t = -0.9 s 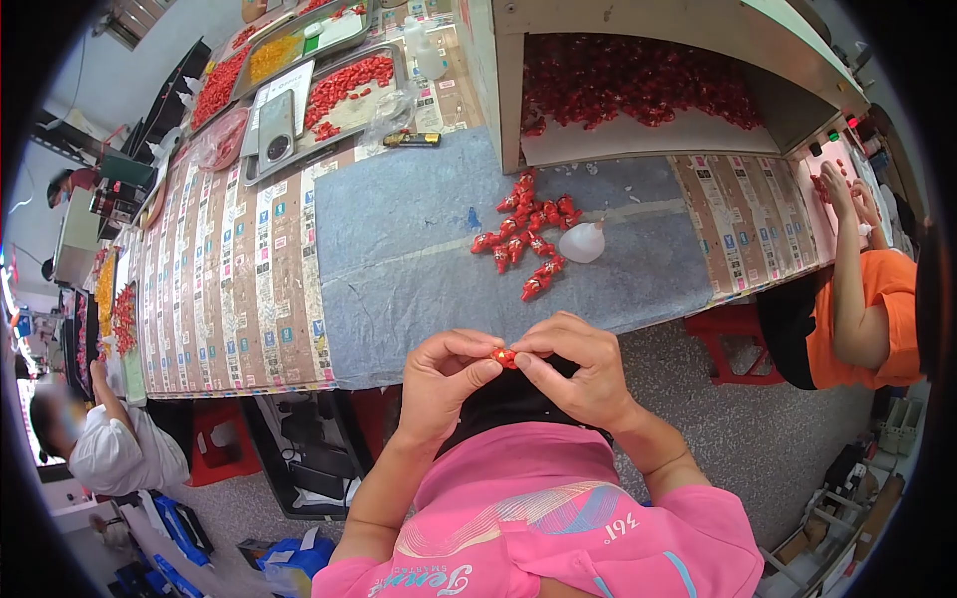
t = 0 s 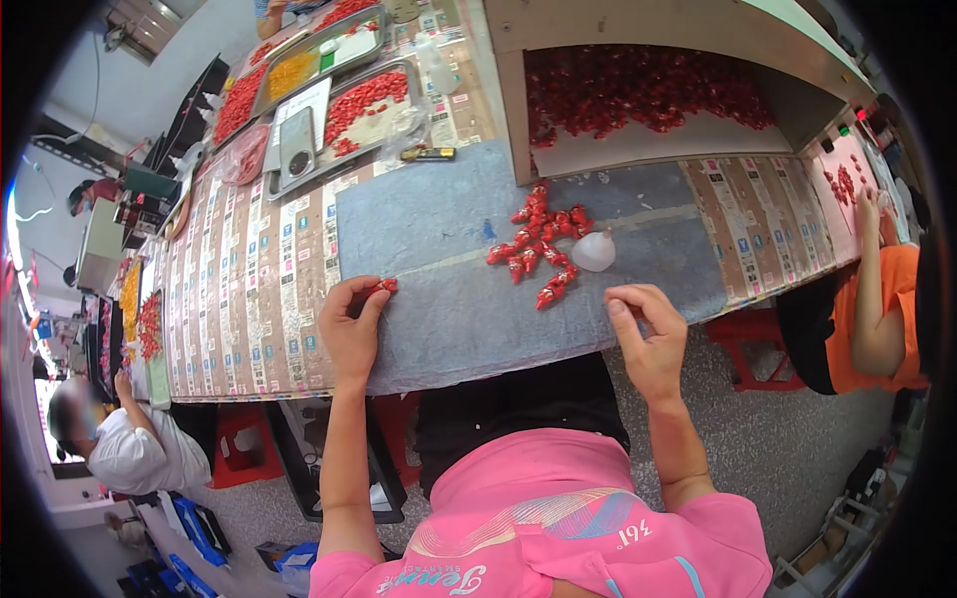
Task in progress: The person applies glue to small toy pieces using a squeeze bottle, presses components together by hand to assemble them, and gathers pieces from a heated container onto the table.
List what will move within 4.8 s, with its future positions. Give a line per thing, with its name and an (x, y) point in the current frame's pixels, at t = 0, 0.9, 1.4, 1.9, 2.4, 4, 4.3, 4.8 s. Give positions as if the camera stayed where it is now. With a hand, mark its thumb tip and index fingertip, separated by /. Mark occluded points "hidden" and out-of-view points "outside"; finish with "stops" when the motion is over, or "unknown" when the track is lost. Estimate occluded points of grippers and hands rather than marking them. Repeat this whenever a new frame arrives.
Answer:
small red toy figure: (499, 253) (501, 254) (481, 338) (495, 345) (491, 338) (508, 344) stops
white glue squeeze bottle: (594, 251) (594, 251) (578, 339) (599, 340) stops
left hand: (385, 295)/(376, 282) (494, 265)/(499, 239) (474, 339)/(474, 316) (484, 351)/(483, 329) (475, 338)/(502, 321) (488, 338)/(517, 331) (490, 339)/(519, 332) (495, 342)/(519, 331)
right hand: (615, 304)/(613, 293) (583, 265)/(597, 226) (559, 363)/(570, 307) (576, 365)/(600, 322) (580, 359)/(602, 318) (587, 352)/(600, 322) stops

